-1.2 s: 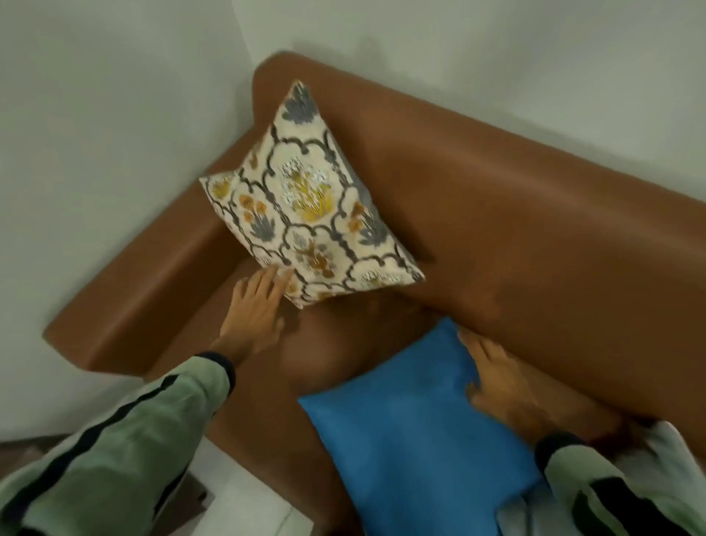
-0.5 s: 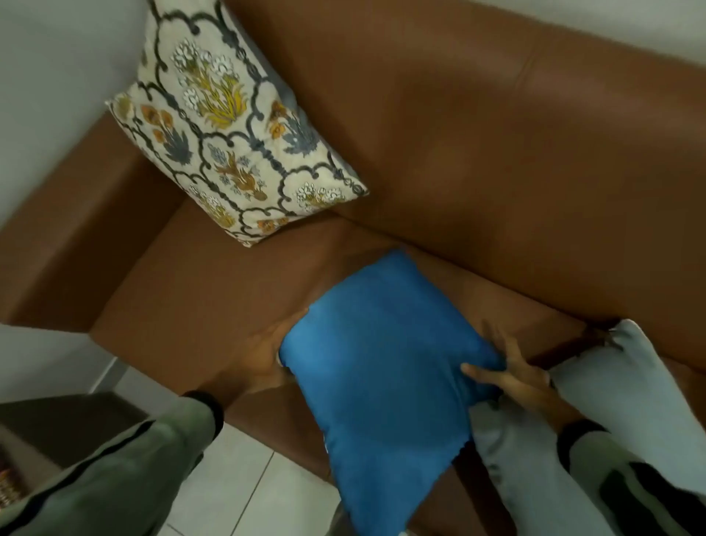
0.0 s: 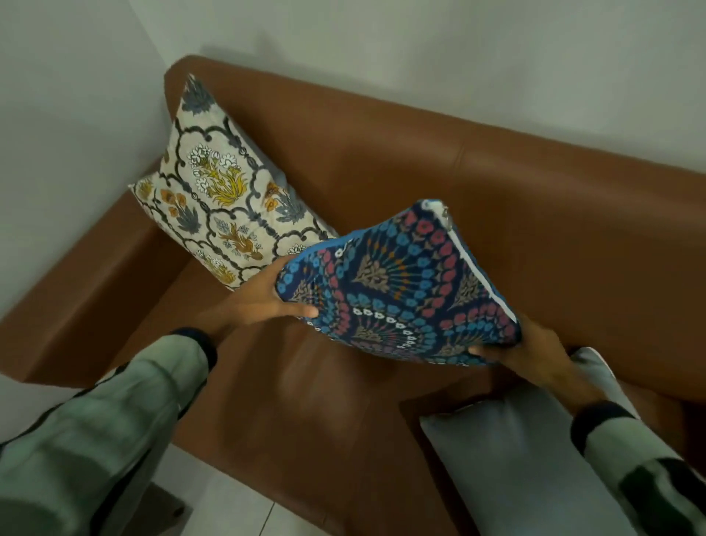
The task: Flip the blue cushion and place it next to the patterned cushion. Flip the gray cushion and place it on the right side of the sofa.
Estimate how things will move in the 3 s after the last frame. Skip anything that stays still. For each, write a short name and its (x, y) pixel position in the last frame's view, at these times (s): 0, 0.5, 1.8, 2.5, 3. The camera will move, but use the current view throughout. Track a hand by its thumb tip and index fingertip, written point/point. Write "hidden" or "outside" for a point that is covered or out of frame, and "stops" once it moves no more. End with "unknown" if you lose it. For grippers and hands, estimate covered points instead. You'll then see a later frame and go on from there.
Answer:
blue cushion with fan-patterned front: (397, 290) (416, 257) (377, 247) stops
gray cushion with cream floral front: (535, 464) (535, 464) (535, 464) outside outside
left hand: (316, 312)/(314, 267) (330, 272)/(318, 225) (463, 472)/(483, 429) (649, 397)/(597, 331) (555, 324)/(574, 271)
right hand: (468, 354)/(486, 317) (476, 305)/(492, 300) outside/(660, 511) outside outside

